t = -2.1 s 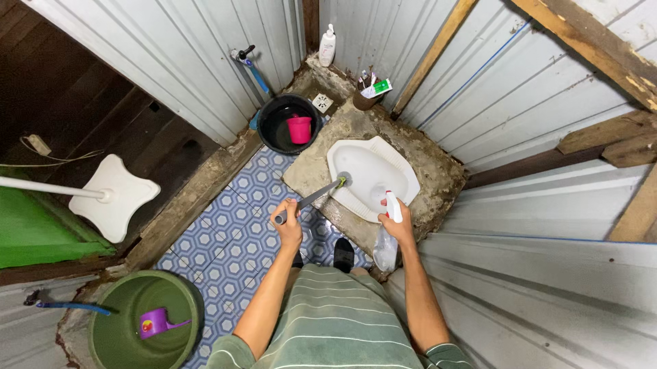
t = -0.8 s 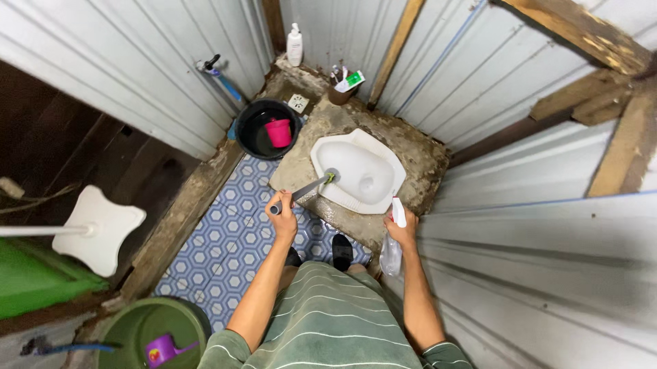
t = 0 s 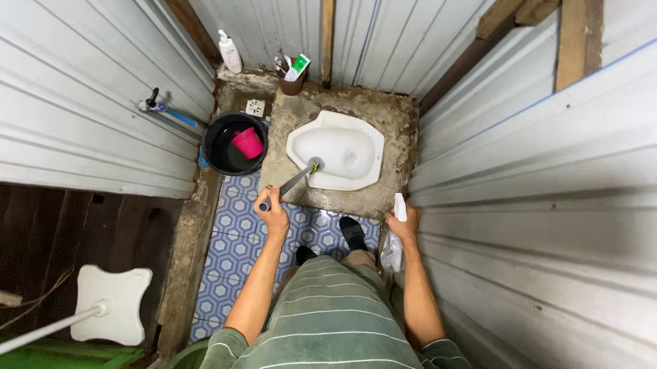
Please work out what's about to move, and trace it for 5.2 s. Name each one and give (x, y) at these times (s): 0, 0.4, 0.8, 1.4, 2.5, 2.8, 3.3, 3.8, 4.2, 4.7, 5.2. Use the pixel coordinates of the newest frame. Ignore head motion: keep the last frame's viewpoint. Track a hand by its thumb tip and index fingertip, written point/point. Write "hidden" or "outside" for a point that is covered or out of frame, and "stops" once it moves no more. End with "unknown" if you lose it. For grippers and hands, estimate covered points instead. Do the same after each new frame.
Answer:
gray long-handled toilet brush: (294, 181) (291, 185) (286, 187) (274, 183) (313, 190) (321, 179) (323, 185) stops
clear spray bottle with white and red trigger: (394, 235) (390, 254) (382, 253) (372, 230) (387, 187) (394, 181) (396, 178) stops
left hand: (275, 187)/(278, 200) (274, 191)/(276, 204) (265, 191)/(269, 205) (251, 190)/(257, 204) (335, 235)/(327, 239) (344, 229)/(337, 229) (347, 228)/(341, 230) (348, 233)/(341, 238) (350, 230)/(344, 233) (348, 222)/(338, 228) (344, 220)/(336, 227)
right hand: (388, 212)/(393, 210) (381, 232)/(386, 229) (368, 239)/(368, 231) (357, 220)/(360, 212) (371, 178)/(369, 168) (377, 177)/(374, 165) (379, 173)/(376, 161) (382, 171)/(376, 153) stops

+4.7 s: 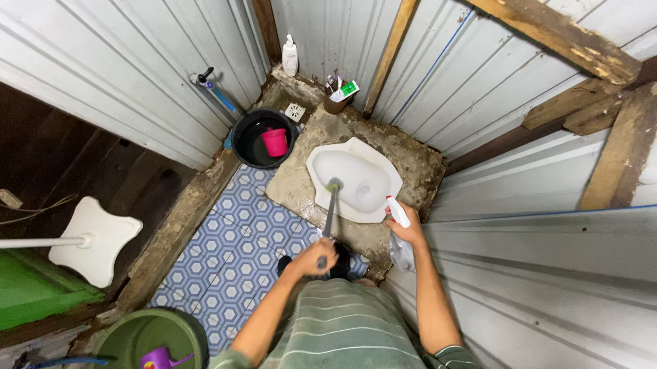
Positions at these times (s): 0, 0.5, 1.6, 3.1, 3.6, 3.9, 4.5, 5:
left hand: (337, 260)/(325, 262) (333, 257)/(323, 262) (339, 261)/(329, 266) (338, 263)/(332, 265) (335, 265)/(331, 266) (345, 266)/(339, 265) (338, 272)/(341, 269) (347, 267)/(351, 264)

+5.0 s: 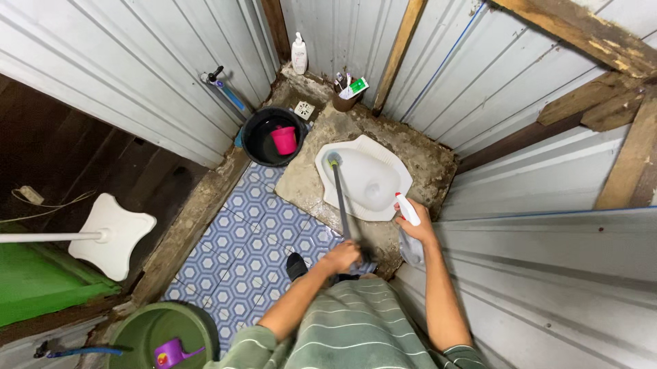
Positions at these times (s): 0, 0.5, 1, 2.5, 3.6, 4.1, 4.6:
gray long-handled toilet brush: (342, 208) (332, 215) (300, 227) (333, 200) (355, 190) (360, 201) (359, 203)
clear spray bottle with white and red trigger: (410, 231) (406, 231) (389, 235) (403, 252) (413, 264) stops
left hand: (356, 265)/(360, 262) (335, 277)/(338, 274) (296, 289)/(290, 286) (336, 216)/(327, 219) (354, 190)/(344, 198) (352, 199)/(343, 207) (356, 209)/(348, 216)
right hand: (397, 219)/(397, 203) (393, 220)/(391, 202) (377, 225)/(376, 209) (396, 238)/(399, 223) (406, 249)/(410, 234) stops

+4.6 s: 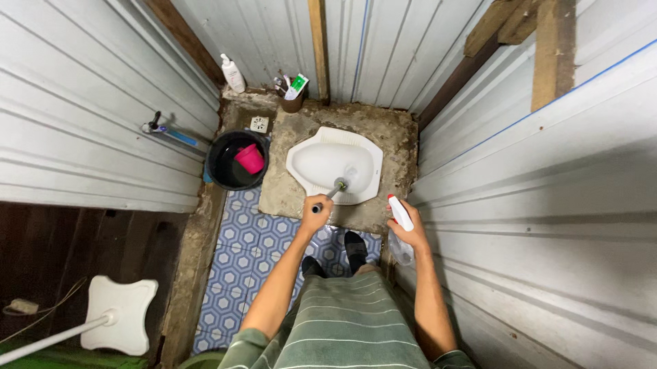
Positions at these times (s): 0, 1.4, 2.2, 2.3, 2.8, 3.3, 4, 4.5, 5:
gray long-handled toilet brush: (331, 195) (319, 207) (320, 206) (315, 210) (296, 212) (291, 207) (276, 212) (284, 201) (286, 191)
clear spray bottle with white and red trigger: (400, 231) (395, 240) (394, 246) (394, 245) (375, 257) (363, 265) (362, 260) (365, 244) (364, 218)
left hand: (330, 201)/(324, 210) (339, 249)/(337, 245) (333, 251)/(337, 248) (331, 258)/(334, 256) (306, 259)/(303, 258) (293, 257)/(293, 254) (280, 257)/(273, 257) (290, 242)/(282, 243) (293, 225)/(291, 221)
right hand: (390, 220)/(389, 203) (383, 229)/(382, 215) (382, 234)/(381, 220) (382, 234)/(381, 220) (364, 245)/(365, 230) (353, 253)/(354, 240) (351, 250)/(351, 236) (353, 234)/(352, 221) (351, 213)/(347, 199)

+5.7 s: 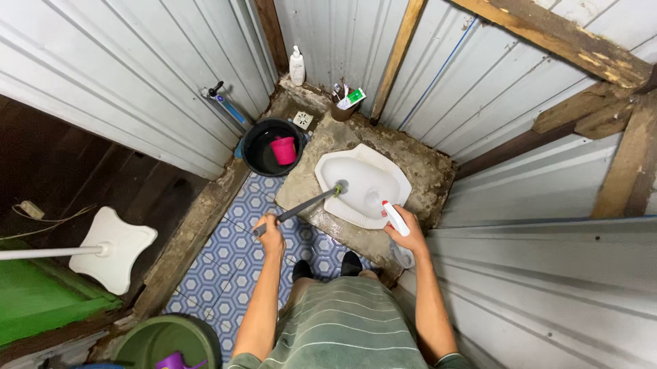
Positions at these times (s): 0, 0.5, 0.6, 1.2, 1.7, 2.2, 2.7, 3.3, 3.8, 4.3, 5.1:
gray long-handled toilet brush: (300, 208) (289, 196) (293, 197) (301, 200) (294, 199) (317, 204) (325, 202) (334, 205) (329, 211) (324, 203) (324, 191)
clear spray bottle with white and red trigger: (399, 236) (404, 235) (401, 238) (403, 238) (408, 237) (411, 243) (420, 254) (417, 270) (415, 272) (414, 270) (402, 256)
left hand: (272, 215)/(275, 224) (244, 210)/(246, 217) (244, 211)/(246, 218) (251, 217)/(252, 225) (238, 225)/(242, 233) (261, 222)/(263, 228) (272, 214)/(274, 220) (282, 210)/(283, 218) (274, 198)/(273, 202) (289, 187)/(289, 191) (324, 200)/(316, 208)
right hand: (386, 227)/(383, 212) (389, 223)/(391, 213) (387, 224)/(389, 218) (390, 222)/(393, 213) (394, 219)/(399, 210) (400, 224)/(401, 219) (413, 233)/(417, 231) (412, 246)/(416, 241) (410, 249)/(415, 246) (407, 248)/(407, 245) (401, 245)/(402, 228)

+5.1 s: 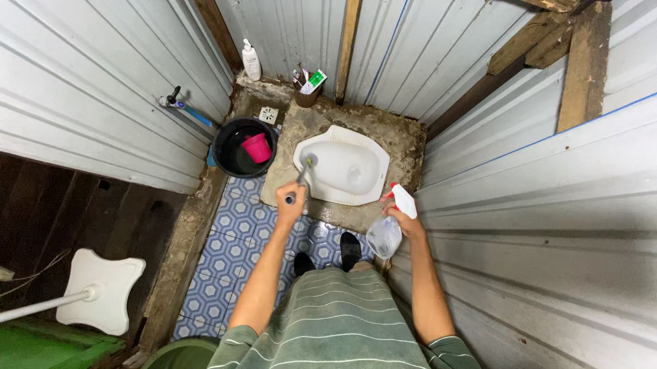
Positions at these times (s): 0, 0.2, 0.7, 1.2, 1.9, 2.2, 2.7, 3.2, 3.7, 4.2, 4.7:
gray long-handled toilet brush: (301, 177) (329, 193) (309, 179) (323, 210) (324, 209) (324, 202) (319, 199) (313, 209) (314, 219) (310, 223) (315, 209)
clear spray bottle with white and red trigger: (391, 222) (394, 218) (400, 224) (398, 226) (406, 228) (404, 229) (396, 232) (390, 249) (386, 264) (382, 259) (387, 250)
left hand: (302, 186)/(297, 196) (324, 189)/(317, 201) (322, 191)/(317, 199) (342, 255)/(335, 255) (336, 263)/(339, 260) (337, 248)/(336, 246) (322, 238)/(316, 238) (317, 259)/(312, 258) (322, 268)/(314, 268) (314, 281)/(310, 279) (320, 250)/(313, 251)
right hand: (388, 212)/(386, 196) (390, 209)/(387, 193) (392, 214)/(389, 200) (390, 216)/(388, 202) (399, 218)/(398, 203) (396, 218)/(395, 203) (388, 221)/(386, 206) (386, 237)/(385, 221) (382, 250)/(384, 234) (378, 245)/(380, 229) (382, 236)/(384, 217)

